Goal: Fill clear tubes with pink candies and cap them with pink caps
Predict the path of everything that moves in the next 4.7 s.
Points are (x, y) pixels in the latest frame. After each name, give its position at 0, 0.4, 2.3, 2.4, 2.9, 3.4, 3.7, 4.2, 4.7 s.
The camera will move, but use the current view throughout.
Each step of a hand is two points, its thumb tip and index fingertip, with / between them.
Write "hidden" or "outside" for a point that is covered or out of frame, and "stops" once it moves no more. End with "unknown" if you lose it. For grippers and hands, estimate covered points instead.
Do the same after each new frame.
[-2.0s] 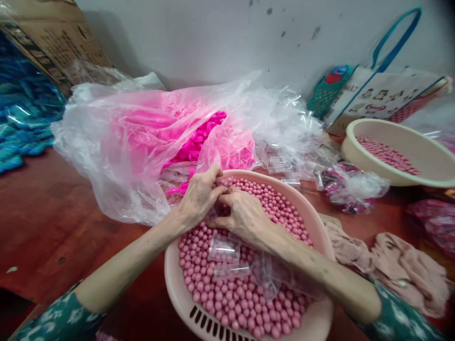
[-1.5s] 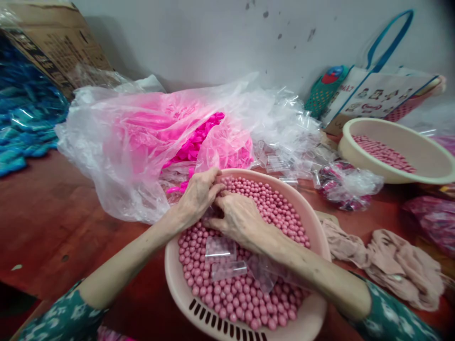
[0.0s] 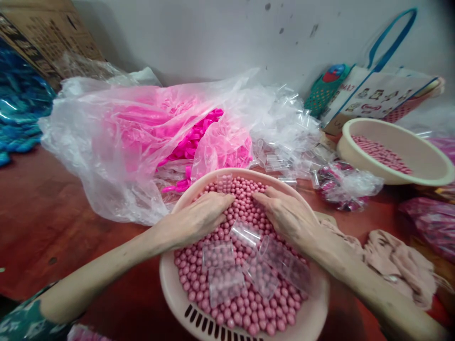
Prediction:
clear plastic candy tube: (267, 204) (273, 203) (247, 216) (247, 216) (244, 222) (238, 224) (235, 206) (235, 200) (251, 180)
left hand: (227, 217)/(236, 207) (230, 217)/(236, 206) (248, 222)/(250, 227) (244, 224)/(247, 220) (239, 231)/(246, 220) (240, 229)/(242, 217) (240, 216)/(243, 214) (240, 205)/(239, 201) (249, 189)/(258, 183)
right hand: (273, 215)/(261, 209) (274, 203)/(280, 205) (250, 225)/(256, 221) (252, 226)/(259, 222) (249, 235)/(242, 214) (249, 231)/(254, 229) (261, 203)/(259, 200) (247, 219)/(239, 216) (254, 188)/(245, 177)

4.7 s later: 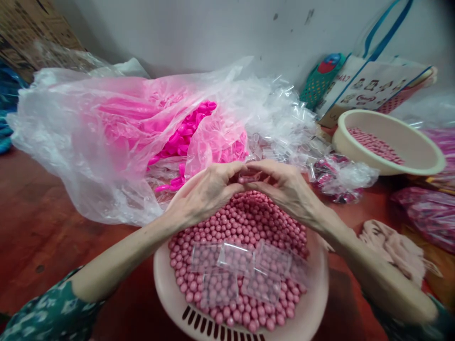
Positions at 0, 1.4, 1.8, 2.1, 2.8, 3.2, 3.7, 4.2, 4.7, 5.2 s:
clear plastic candy tube: hidden (214, 180) (218, 176) (220, 178) (224, 182) stops
clear plastic candy tube: (247, 176) (239, 181) (237, 182) (241, 182) stops
clear plastic candy tube: (273, 259) (273, 259) (273, 259) (273, 259) (273, 259) (275, 258) (264, 229) (255, 204) (261, 206) (281, 200)
left hand: (246, 185)/(254, 179) (209, 187)/(212, 189) (215, 172)/(212, 181) (221, 183)/(228, 188) (208, 205)/(211, 212) (220, 211)/(222, 217) (220, 213)/(242, 201) (239, 223)/(251, 198) (241, 221)/(248, 213) (233, 205)/(245, 192)
right hand: (250, 184)/(241, 173) (240, 184)/(235, 186) (248, 187)/(235, 190) (252, 183)/(248, 190) (271, 255)/(260, 220) (268, 264)/(266, 254) (288, 231)/(265, 213) (255, 207)/(253, 209) (259, 212)/(255, 198) (282, 204)/(283, 207)

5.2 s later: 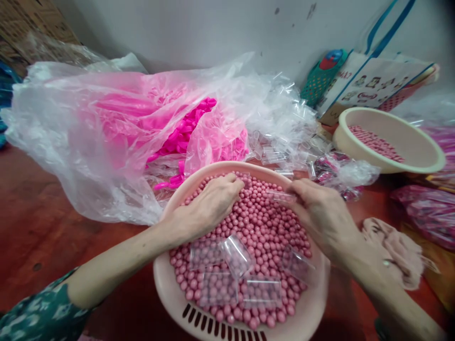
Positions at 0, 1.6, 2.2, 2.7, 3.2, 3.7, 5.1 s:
clear plastic candy tube: (281, 198) (247, 211) (202, 179) (211, 179) stops
clear plastic candy tube: (237, 256) (237, 256) (237, 256) (225, 263) (277, 219) (245, 203) (255, 210)
right hand: (282, 201)/(283, 204) (253, 219)/(254, 214) (267, 216)/(264, 214) (230, 275)/(225, 266) (287, 226)/(270, 221) (248, 210)/(248, 215) (262, 218)/(260, 216)

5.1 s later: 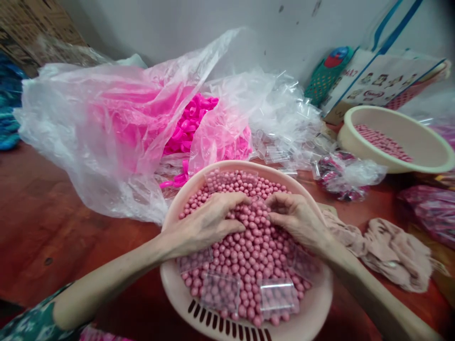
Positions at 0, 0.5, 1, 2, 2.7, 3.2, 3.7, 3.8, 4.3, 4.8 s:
clear plastic candy tube: (259, 208) (255, 207) (242, 203) (241, 207) (235, 185) (237, 184) stops
clear plastic candy tube: (279, 296) (279, 296) (279, 296) (279, 296) (279, 296) (278, 297) (279, 241) (288, 215) (277, 208) hidden
clear plastic candy tube: (196, 258) (196, 258) (196, 258) (196, 258) (196, 258) (196, 258) (201, 255) (203, 257) (213, 209) hidden
left hand: (243, 224)/(250, 208) (263, 220)/(258, 208) (240, 215)/(243, 197) (248, 216)/(253, 214) (229, 194)/(234, 186) (232, 191)/(234, 181) (184, 261)/(202, 246) (186, 259)/(205, 241) (212, 213)/(215, 207) unknown
right hand: (266, 217)/(264, 214) (258, 223)/(259, 217) (269, 223)/(261, 207) (258, 206)/(242, 208) (284, 218)/(264, 201) (271, 270)/(271, 268) (284, 240)/(287, 246) (292, 218)/(288, 218) (290, 216)/(279, 212) (289, 225)/(268, 211)

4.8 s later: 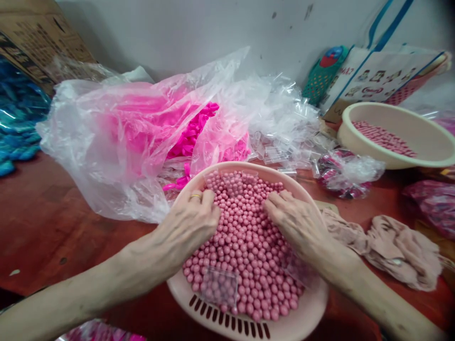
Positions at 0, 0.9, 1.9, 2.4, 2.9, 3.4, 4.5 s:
clear plastic candy tube: hidden hidden hidden hidden hidden (256, 206) (269, 218)
right hand: (285, 222)/(265, 209) (283, 228)/(260, 209) (276, 227)/(263, 202) (275, 228)/(264, 202) (274, 223)/(260, 205) (262, 213)/(263, 218) (271, 229)/(271, 225)

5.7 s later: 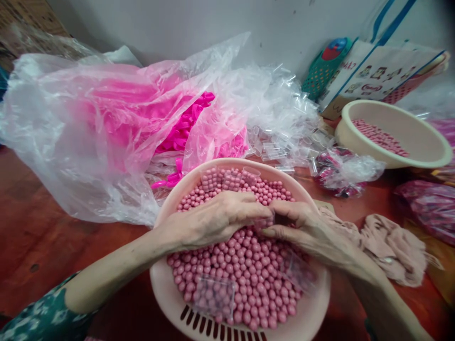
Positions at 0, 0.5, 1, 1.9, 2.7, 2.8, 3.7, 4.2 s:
clear plastic candy tube: (264, 221) (273, 201) (266, 181) (254, 176) hidden hidden hidden hidden
clear plastic candy tube: hidden hidden (229, 202) (225, 203) (224, 199) (222, 192) (224, 189) (223, 186)
left hand: (254, 222)/(270, 227) (249, 213)/(249, 217) (221, 208)/(229, 200) (222, 209)/(222, 211) (219, 195)/(227, 187) (222, 194)/(233, 182) (228, 199)/(232, 194) (229, 199)/(228, 197)
right hand: (263, 230)/(267, 232) (270, 208)/(270, 208) (266, 189)/(264, 179) (256, 178)/(251, 181) (233, 188)/(232, 186) (231, 187)/(230, 180) (227, 199)/(212, 183) (224, 194)/(221, 188)

